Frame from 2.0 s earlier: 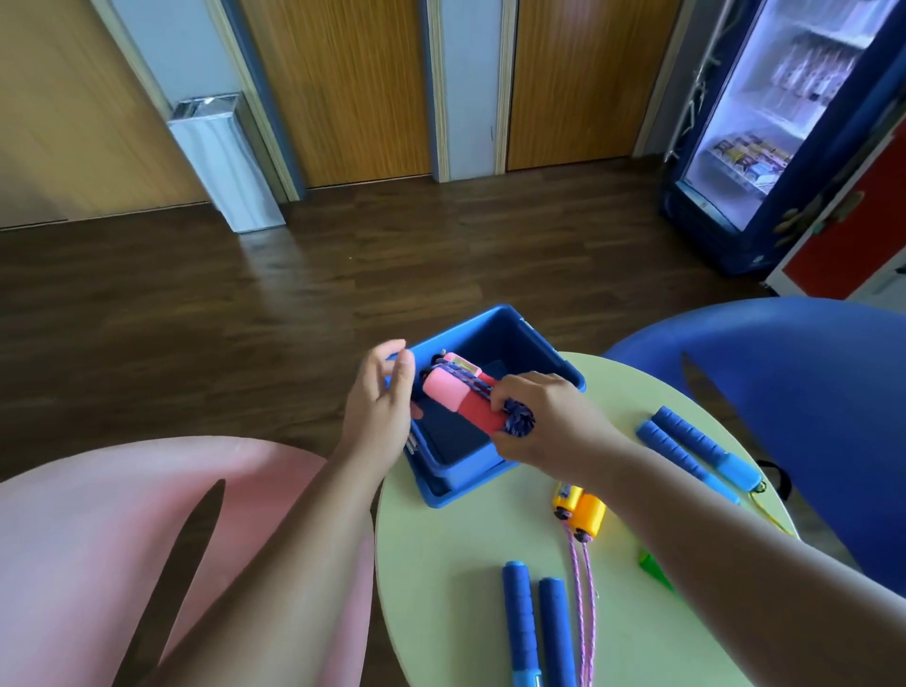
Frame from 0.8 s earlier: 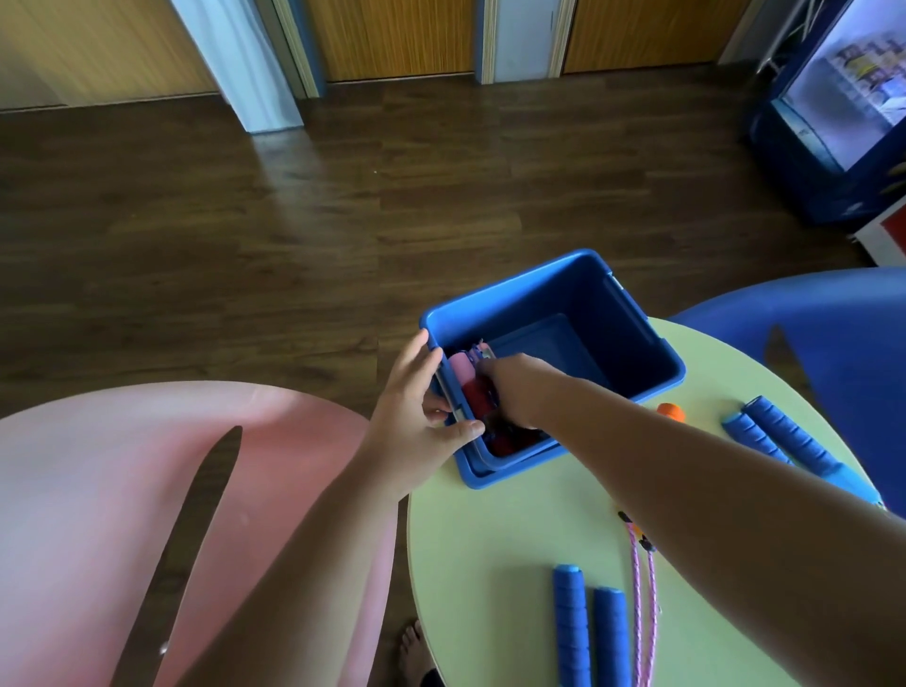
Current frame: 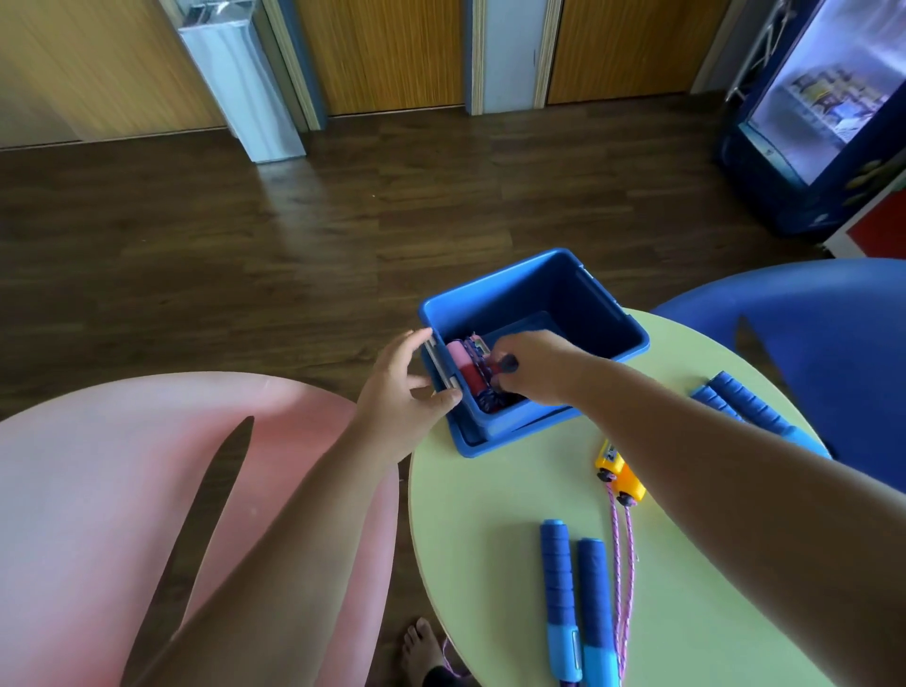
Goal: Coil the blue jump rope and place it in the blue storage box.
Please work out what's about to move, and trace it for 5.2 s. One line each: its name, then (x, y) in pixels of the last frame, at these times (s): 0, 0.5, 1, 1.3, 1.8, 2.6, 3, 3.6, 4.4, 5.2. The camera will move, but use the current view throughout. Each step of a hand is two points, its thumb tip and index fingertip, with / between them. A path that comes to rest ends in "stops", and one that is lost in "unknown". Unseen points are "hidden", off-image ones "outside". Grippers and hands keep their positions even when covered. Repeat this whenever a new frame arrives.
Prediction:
blue-handled jump rope with pink cord: (579, 609) (579, 609) (576, 602) (584, 610) outside outside outside outside outside outside
left hand: (458, 392)/(434, 328) (524, 580)/(531, 544) (574, 626)/(582, 603) (592, 652)/(600, 631) outside outside outside outside unknown
right hand: (498, 377)/(497, 368) (613, 571)/(612, 565) (596, 645)/(594, 616) (622, 664)/(639, 647) outside outside outside outside outside outside

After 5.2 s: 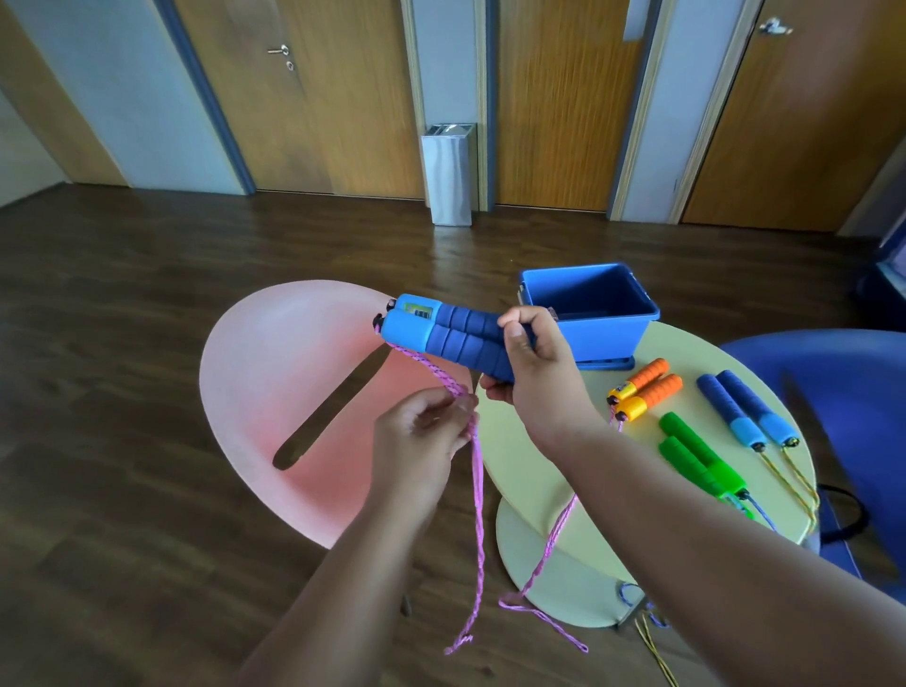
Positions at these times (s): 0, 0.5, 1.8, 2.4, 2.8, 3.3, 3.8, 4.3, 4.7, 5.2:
blue-handled jump rope with pink cord: (460, 337) (472, 370) (435, 436) (442, 436) (462, 426) (472, 365) (507, 339) (474, 394) (481, 414) (489, 424)
left hand: (462, 404)/(469, 402) (494, 416)/(496, 419) (482, 369)/(454, 365) (488, 340)/(478, 328) (517, 319)/(501, 308) (453, 318)/(467, 301) (530, 378)/(537, 410) (520, 283)/(481, 325) (532, 305)/(492, 332) (480, 278)/(483, 285)
right hand: (510, 322)/(500, 329) (529, 360)/(516, 364) (455, 436)/(480, 409) (483, 417)/(470, 388) (511, 400)/(509, 392) (545, 351)/(555, 344) (550, 338)/(551, 331) (500, 386)/(522, 359) (516, 392)/(507, 372) (527, 401)/(523, 385)

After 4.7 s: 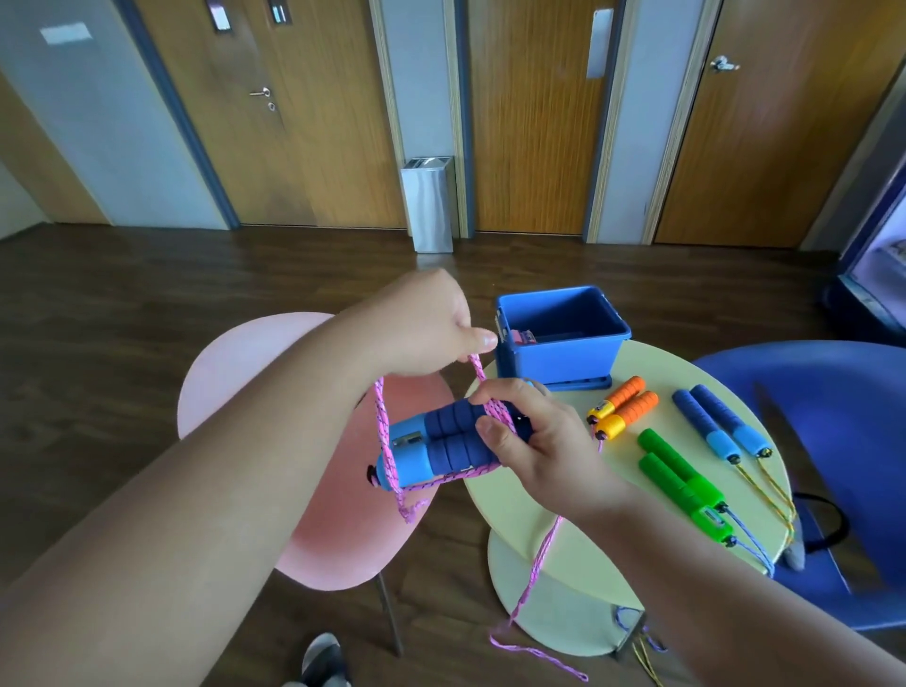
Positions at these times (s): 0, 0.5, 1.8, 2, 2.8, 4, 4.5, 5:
blue-handled jump rope with pink cord: (452, 441) (460, 450) (464, 418) (461, 413) (475, 441) (486, 426) (490, 426) (530, 336)
left hand: (495, 334)/(458, 360) (445, 309)/(448, 316) (476, 226)/(480, 250) (459, 228)/(463, 250) (477, 315)/(426, 340) (530, 333)/(489, 340) (544, 320)/(509, 334) (551, 432)/(571, 462)
right hand: (485, 417)/(476, 399) (497, 426)/(491, 410) (485, 404)/(496, 383) (490, 394)/(501, 364) (510, 421)/(510, 400) (498, 411)/(520, 378) (525, 401)/(520, 378) (571, 325)/(573, 311)

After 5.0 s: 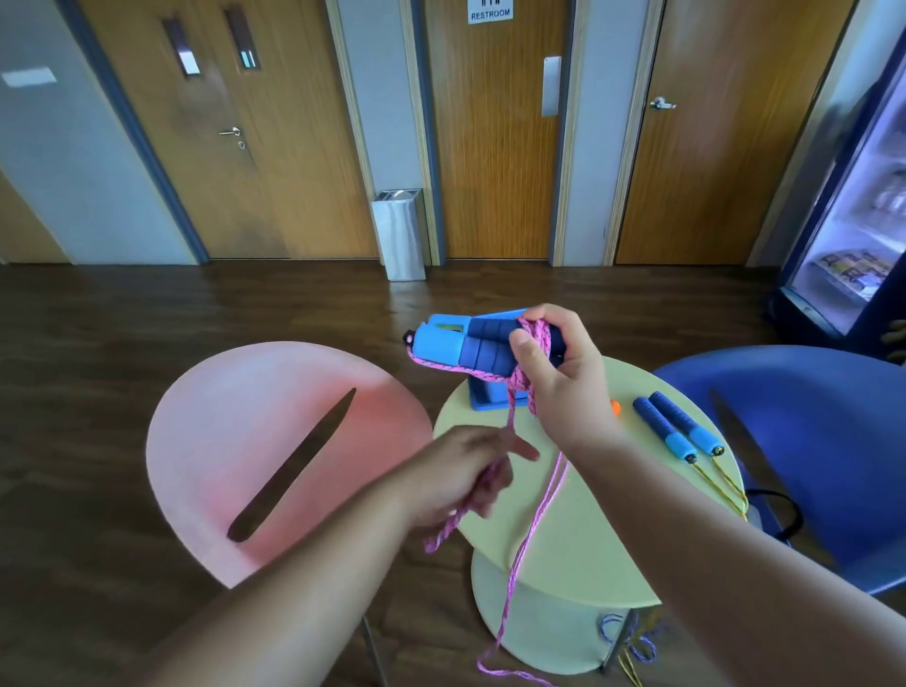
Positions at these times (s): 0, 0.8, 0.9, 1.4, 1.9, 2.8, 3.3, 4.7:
blue-handled jump rope with pink cord: (486, 347) (501, 401) (506, 401) (493, 380) (488, 358) (500, 357) (520, 370) (501, 362)
left hand: (510, 435)/(530, 461) (450, 358)/(448, 371) (426, 376)/(433, 378) (412, 384)/(421, 390) (424, 386)/(431, 417) (527, 411)/(531, 441) (444, 411)/(445, 379) (441, 349)/(451, 362)
right hand: (519, 335)/(520, 322) (509, 418)/(532, 376) (516, 418)/(535, 376) (508, 380)/(525, 347) (508, 352)/(521, 331) (523, 353)/(540, 336) (534, 373)/(553, 347) (540, 427)/(540, 432)

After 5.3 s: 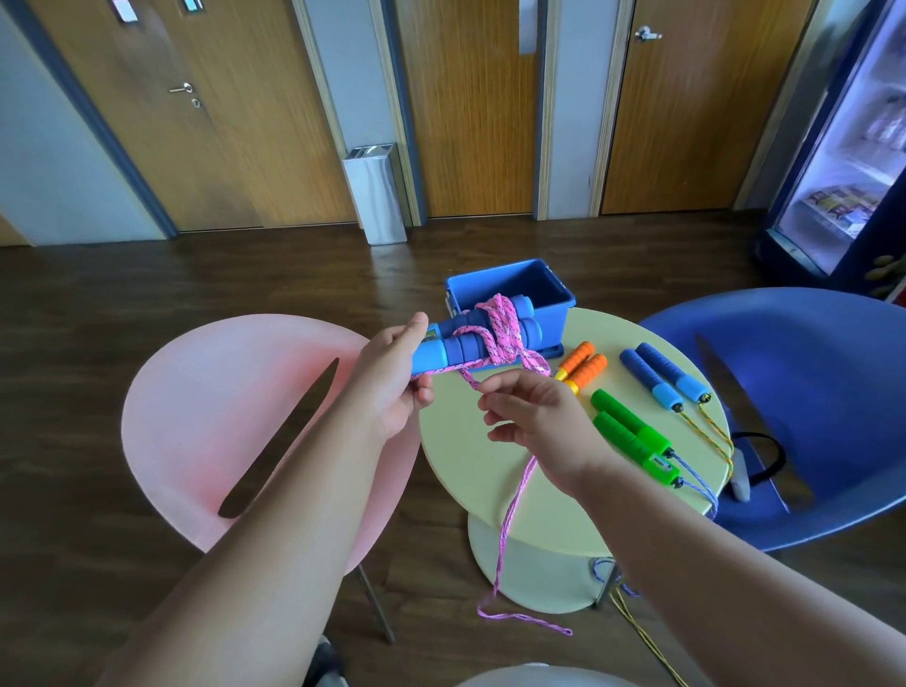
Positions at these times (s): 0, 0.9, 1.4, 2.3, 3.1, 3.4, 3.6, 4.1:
blue-handled jump rope with pink cord: (478, 339) (480, 347) (504, 381) (561, 371) (605, 391) (557, 382) (531, 359) (478, 307)
left hand: (423, 315)/(432, 333) (436, 338)/(425, 334) (461, 367)/(459, 361) (491, 335)/(509, 346) (534, 362)/(540, 383) (500, 350)/(504, 359) (481, 326)/(495, 331) (436, 280)/(446, 286)
right hand: (488, 403)/(479, 395) (550, 364)/(549, 366) (569, 344)/(545, 346) (644, 339)/(608, 331) (657, 363)/(645, 365) (613, 321)/(609, 310) (532, 299)/(528, 278) (519, 302)/(530, 310)

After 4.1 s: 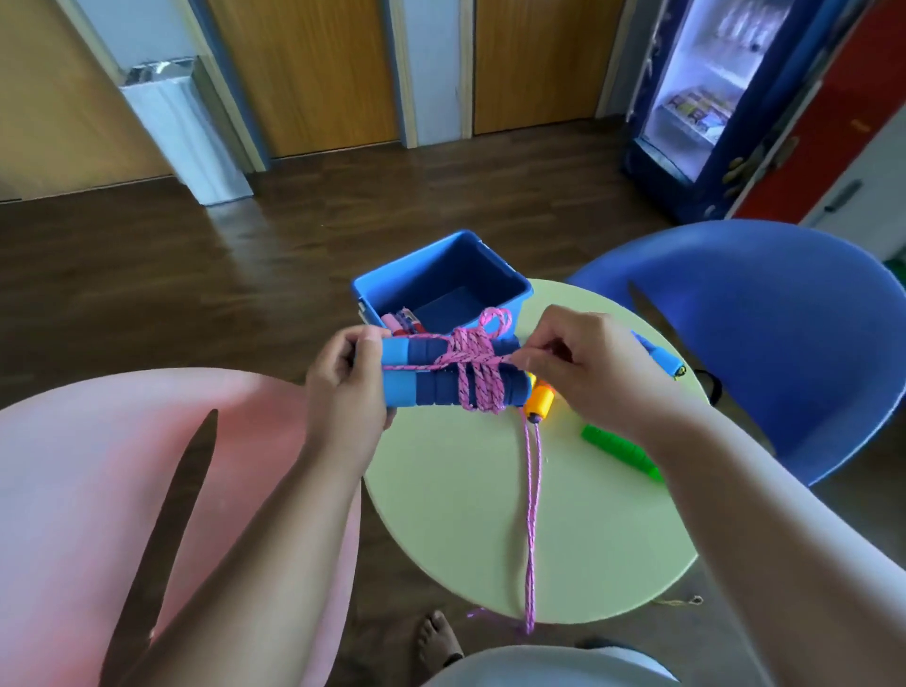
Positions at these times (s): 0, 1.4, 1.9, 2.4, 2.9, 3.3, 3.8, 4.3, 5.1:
blue-handled jump rope with pink cord: (453, 371) (526, 322) (562, 301) (520, 325) (516, 332) (523, 331) (549, 380) (580, 347) (526, 326)
left hand: (367, 333)/(389, 342) (427, 290)/(454, 291) (459, 278)/(491, 287) (436, 302)/(464, 306) (470, 304)/(420, 246) (440, 316)/(462, 321) (491, 351)/(498, 360) (534, 321)/(530, 334) (490, 278)/(496, 283)
right hand: (517, 356)/(538, 366) (617, 315)/(599, 280) (654, 272)/(638, 234) (585, 323)/(561, 286) (609, 271)/(565, 310) (609, 316)/(591, 291) (581, 317)/(564, 325) (629, 293)/(622, 298) (545, 359)/(536, 320)

